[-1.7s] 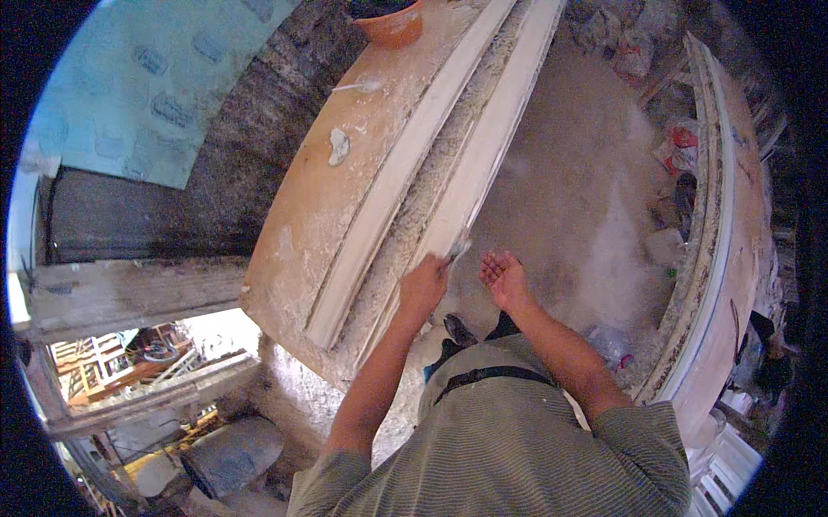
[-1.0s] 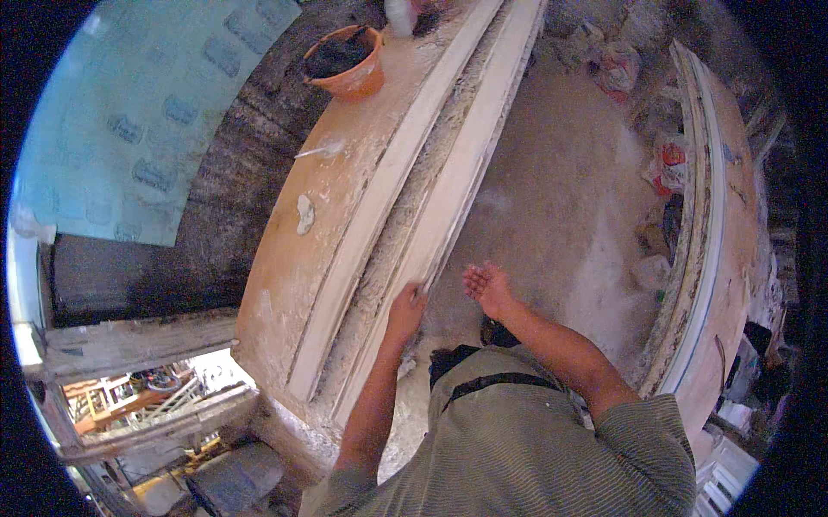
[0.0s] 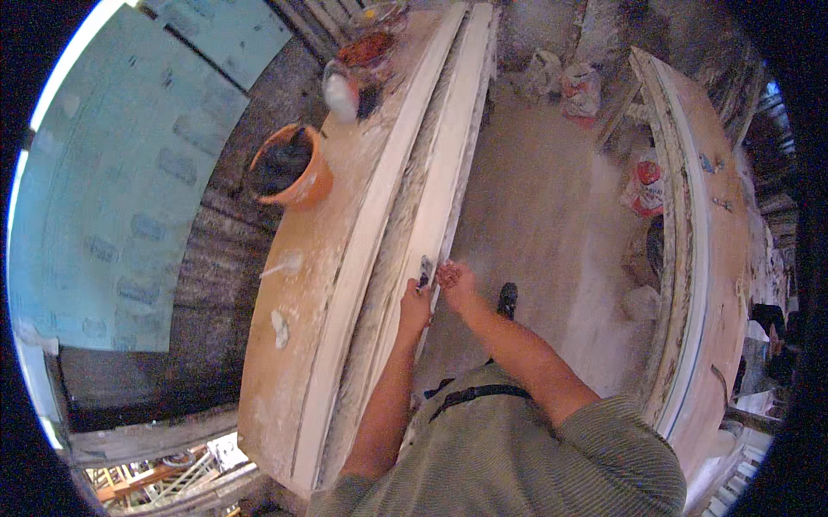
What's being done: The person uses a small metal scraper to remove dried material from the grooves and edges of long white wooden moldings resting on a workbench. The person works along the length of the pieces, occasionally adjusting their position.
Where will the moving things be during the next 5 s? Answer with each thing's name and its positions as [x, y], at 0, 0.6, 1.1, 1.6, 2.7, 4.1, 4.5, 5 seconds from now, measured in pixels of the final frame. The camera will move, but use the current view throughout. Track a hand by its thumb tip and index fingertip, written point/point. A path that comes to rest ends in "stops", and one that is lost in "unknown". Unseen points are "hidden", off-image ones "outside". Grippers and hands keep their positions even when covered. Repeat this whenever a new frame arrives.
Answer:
small metal scraper: [424, 273] [457, 134] [470, 73] [479, 41] [487, 30] [498, 20] [508, 8] [500, 15]
left hand: [428, 288]/[423, 289] [460, 141]/[456, 144] [474, 79]/[471, 83] [480, 44]/[477, 48] [492, 33]/[485, 35] [500, 17]/[493, 20] [492, 33]/[477, 28] [490, 32]/[476, 30]
right hand: [459, 260]/[447, 262] [478, 155]/[469, 158] [494, 88]/[485, 91] [499, 60]/[492, 65] [515, 46]/[509, 46] [504, 20]/[500, 26] [508, 9]/[504, 7] [501, 13]/[502, 14]

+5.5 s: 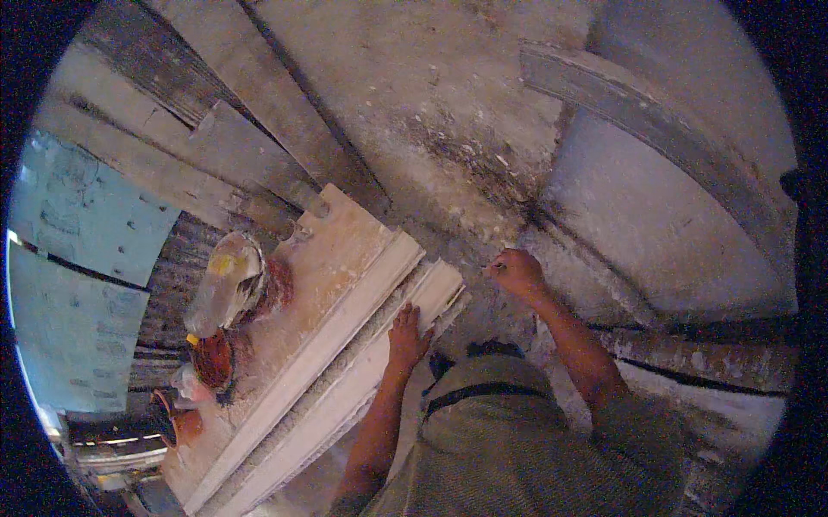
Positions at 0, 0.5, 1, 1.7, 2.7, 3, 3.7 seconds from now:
small metal scraper: [493, 268] [458, 266] [453, 272] [361, 372] [370, 348] [298, 431] [370, 355]
left hand: [431, 332]/[415, 308] [432, 330]/[417, 307] [418, 341]/[406, 326] [374, 407]/[346, 415] [354, 465]/[339, 469] [351, 455]/[333, 457] [323, 461]/[307, 458]
right hand: [481, 278]/[488, 275] [468, 264]/[472, 264] [471, 274]/[464, 266] [379, 368]/[373, 364] [380, 348]/[382, 343] [308, 430]/[311, 425] [356, 378]/[361, 369]

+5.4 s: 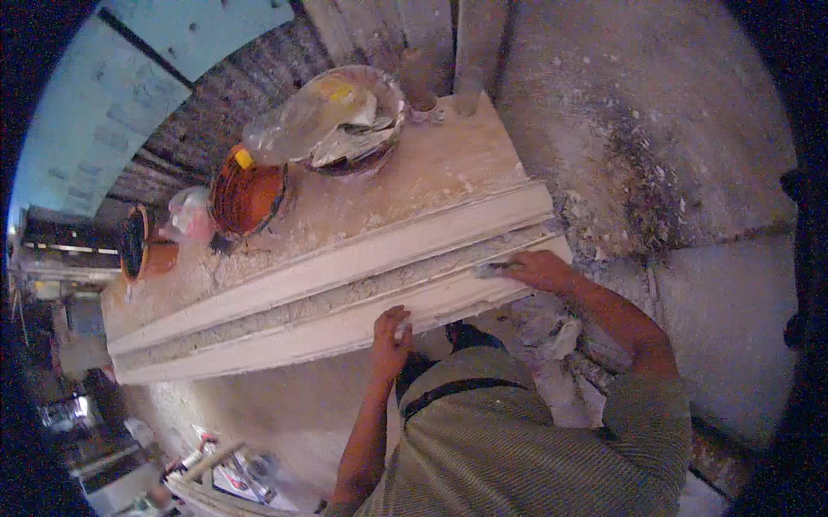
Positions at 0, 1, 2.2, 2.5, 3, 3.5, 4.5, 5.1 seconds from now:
small metal scraper: [492, 269] [525, 297] [566, 263] [556, 270] [534, 290] [536, 273] [487, 294] [529, 282]
left hand: [412, 328]/[410, 312] [434, 340]/[439, 338] [503, 319]/[506, 317] [493, 314]/[497, 311] [512, 303]/[511, 296] [496, 300]/[502, 294] [464, 304]/[470, 300] [462, 315]/[467, 310]
right hand: [516, 279]/[499, 272] [532, 302]/[524, 291] [581, 268]/[575, 259] [580, 273]/[569, 268] [552, 290]/[546, 284] [554, 276]/[550, 269] [508, 297]/[505, 288] [541, 286]/[535, 278]

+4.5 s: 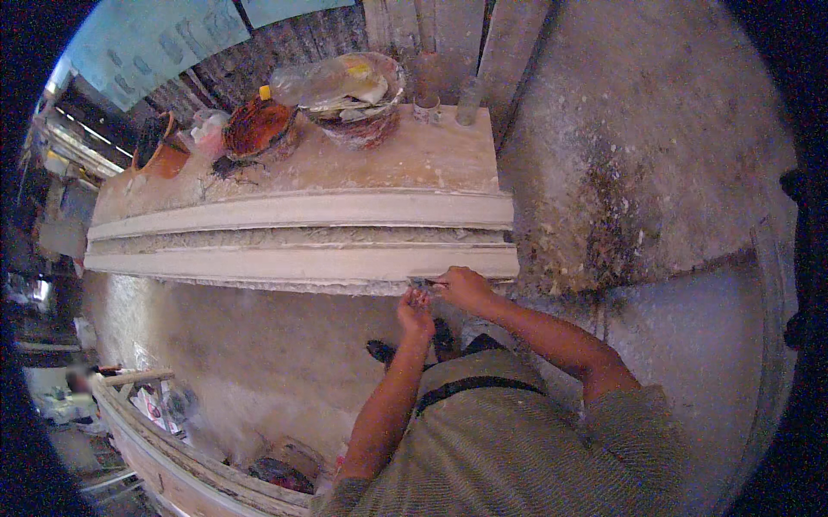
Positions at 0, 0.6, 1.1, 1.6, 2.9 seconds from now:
small metal scraper: [424, 283] [468, 284] [429, 285] [394, 285] [393, 278]
left hand: [404, 290]/[410, 288] [399, 301]/[405, 299] [389, 297]/[394, 296] [380, 295]/[385, 293] [337, 304]/[342, 297]
right hand: [443, 291]/[445, 284] [479, 291]/[475, 283] [447, 291]/[446, 282] [409, 293]/[412, 289] [406, 283]/[397, 277]

